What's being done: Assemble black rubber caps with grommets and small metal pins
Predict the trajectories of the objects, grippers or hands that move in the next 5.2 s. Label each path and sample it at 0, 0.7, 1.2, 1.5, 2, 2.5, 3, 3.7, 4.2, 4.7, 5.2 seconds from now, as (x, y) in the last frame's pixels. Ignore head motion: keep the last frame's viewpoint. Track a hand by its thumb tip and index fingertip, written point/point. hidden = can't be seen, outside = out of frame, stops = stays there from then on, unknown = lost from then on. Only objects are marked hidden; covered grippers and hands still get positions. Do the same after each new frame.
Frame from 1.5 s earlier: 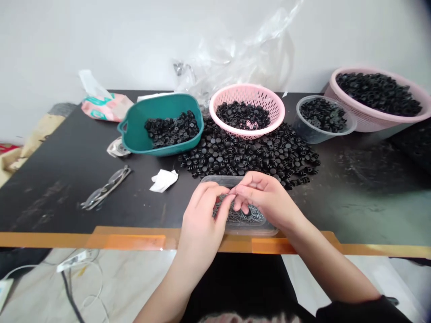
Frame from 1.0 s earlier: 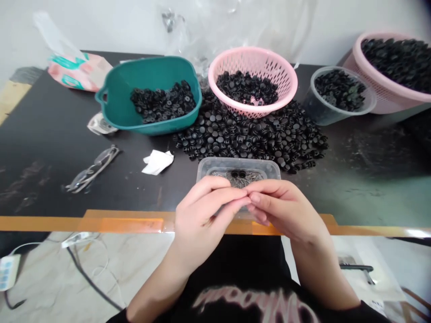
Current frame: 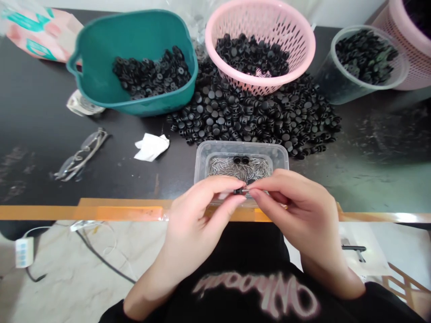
black rubber grommet: (239, 191) (246, 196) (233, 194) (226, 193) (214, 191) (227, 189) (219, 191) (241, 191) (248, 193) (246, 194) (251, 190)
black rubber cap: (237, 161) (237, 161) (237, 161) (237, 161) (236, 159) (239, 165) (240, 174) (257, 183) (258, 188) (253, 189) (253, 190)
small metal pin: (246, 190) hidden hidden hidden (216, 187) (230, 187) (223, 187) (249, 187) (254, 189) hidden hidden
left hand: (238, 194)/(245, 188) (243, 201)/(245, 195) (237, 194)/(258, 187) (229, 196)/(242, 188) (212, 195)/(216, 183) (225, 195)/(232, 185) (219, 195)/(227, 187) (235, 191)/(247, 182) (247, 195)/(254, 192) (247, 193)/(253, 190) (252, 198)/(263, 179)
right hand: (251, 190)/(247, 197) (250, 196)/(247, 193) (249, 191)/(235, 188) (255, 182)/(237, 170) (246, 164)/(240, 169) (242, 166)/(241, 170) (238, 178)/(234, 178) (265, 178)/(261, 173) (266, 183)/(261, 177) (256, 186)/(253, 179) (258, 189)/(252, 172)

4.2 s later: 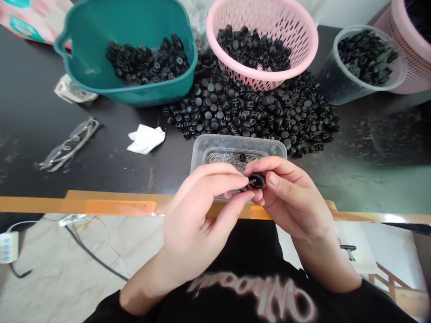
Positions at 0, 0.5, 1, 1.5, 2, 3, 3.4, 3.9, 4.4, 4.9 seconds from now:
black rubber cap: (257, 181) (249, 184) (251, 184) (252, 185) (248, 182) (248, 175) (251, 178) (248, 172) (247, 176) (251, 181)
left hand: (244, 190)/(252, 186) (244, 189)/(251, 184) (249, 193)/(261, 174) (244, 190)/(254, 178) (237, 186)/(249, 183) (245, 191)/(255, 173) (249, 192)/(257, 173) (242, 186)/(256, 174) (247, 189)/(258, 180) (253, 192)/(262, 183)
right hand: (265, 177)/(260, 171) (254, 180)/(251, 173) (256, 184)/(250, 166) (257, 184)/(251, 170) (253, 181)/(230, 180) (255, 182)/(236, 177) (260, 185)/(238, 185) (255, 175)/(235, 179) (252, 175)/(232, 181) (256, 181)/(235, 186)

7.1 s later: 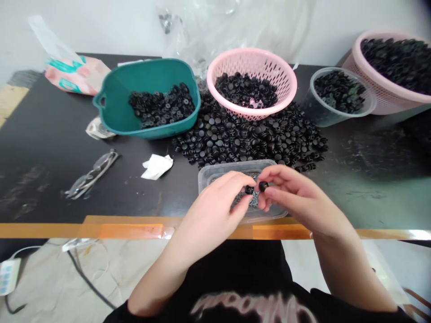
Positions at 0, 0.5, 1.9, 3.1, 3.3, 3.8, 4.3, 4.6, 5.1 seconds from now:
black rubber cap: (263, 187) (264, 192) (274, 198) (293, 198) (289, 200) (282, 204) (277, 213) (273, 217) (278, 210)
black rubber grommet: (249, 189) hidden (231, 179) (268, 189) (264, 192) (255, 196) (252, 198) (251, 201) (250, 202)
left hand: (247, 195)/(255, 190) (217, 163)/(220, 149) (236, 173)/(235, 176) (239, 188)/(236, 192) (242, 191)/(240, 194) (243, 199)/(247, 203) (240, 203)/(238, 210) (241, 203)/(237, 212) (258, 211)/(266, 214)
right hand: (263, 190)/(261, 184) (262, 187)/(255, 196) (256, 197)/(262, 212) (268, 192)/(261, 184) (265, 196)/(255, 187) (256, 198)/(247, 191) (260, 203)/(245, 195) (257, 206)/(242, 199) (260, 214)/(252, 207)

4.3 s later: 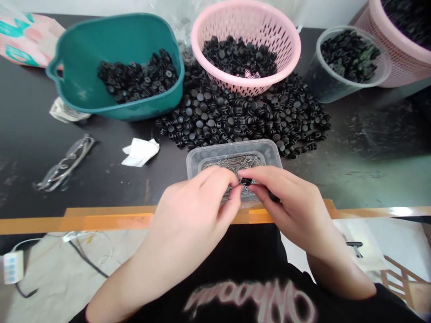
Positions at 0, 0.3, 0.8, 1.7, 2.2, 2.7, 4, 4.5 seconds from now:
black rubber cap: (274, 196) (269, 201) (275, 193) (274, 183) (266, 187) (249, 179) (246, 182) (256, 196)
black rubber grommet: (246, 181) (245, 185) (243, 185) (239, 187) (237, 183) (233, 183) (243, 186) (246, 202)
small metal pin: (240, 182) hidden hidden (237, 185) (240, 183) (237, 181) hidden (254, 200)
left hand: (232, 188)/(230, 195) (234, 188)/(230, 197) (253, 195)/(262, 199) (236, 192)/(242, 183) (234, 189)/(242, 178) (234, 188)/(242, 170) (245, 193)/(245, 179) (262, 211)/(256, 193)
right hand: (255, 187)/(238, 178) (252, 190)/(235, 183) (254, 199)/(245, 190) (252, 184)/(244, 177) (260, 168)/(264, 187) (252, 181)/(236, 170) (249, 184)/(244, 169) (255, 207)/(244, 187)

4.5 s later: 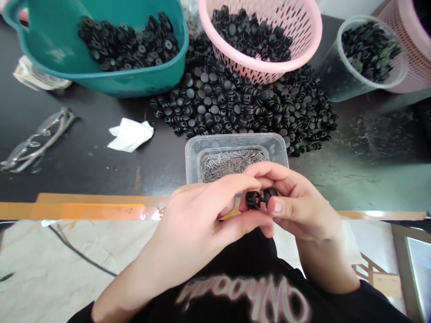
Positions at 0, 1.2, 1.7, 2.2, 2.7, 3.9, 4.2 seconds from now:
black rubber cap: (269, 196) (274, 199) (274, 208) (272, 207) (259, 202) hidden hidden
small metal pin: (262, 199) hidden (266, 211) (265, 207) hidden hidden hidden
left hand: (271, 212)/(265, 191) (252, 204)/(267, 192) (247, 206)/(268, 198) (247, 211)/(270, 201) (241, 208)/(268, 196) (292, 250)/(282, 197) (295, 244)/(286, 204)
right hand: (268, 208)/(255, 184) (277, 211)/(264, 185) (271, 213)/(252, 186) (270, 206)/(260, 191) (261, 211)/(251, 182) unknown

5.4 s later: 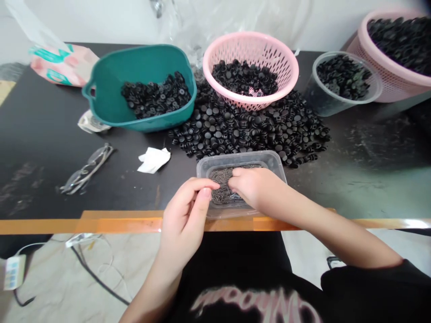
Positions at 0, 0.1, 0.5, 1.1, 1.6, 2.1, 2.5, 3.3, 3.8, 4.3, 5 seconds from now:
small metal pin: hidden hidden (238, 188) (239, 184) (238, 189) (243, 197) (242, 202) (243, 192) (244, 190) (241, 194) hidden
left hand: (208, 189)/(220, 188) (213, 191)/(223, 185) (230, 195)/(235, 186) (231, 193)/(240, 185) (233, 192)/(239, 190) (232, 197)/(241, 201) (230, 199)/(241, 204) (232, 195)/(238, 196) (236, 200)/(235, 194) (238, 199)/(241, 196) (233, 202)/(244, 192)
right hand: (235, 186)/(239, 195) (235, 184)/(238, 193) (237, 186)/(237, 189) (241, 184)/(240, 187) (240, 187)/(239, 192) (242, 192)/(243, 198) (238, 197)/(239, 203) (248, 192)/(245, 201) (248, 192)/(247, 195) (246, 195)/(240, 197) (261, 185)/(250, 178)

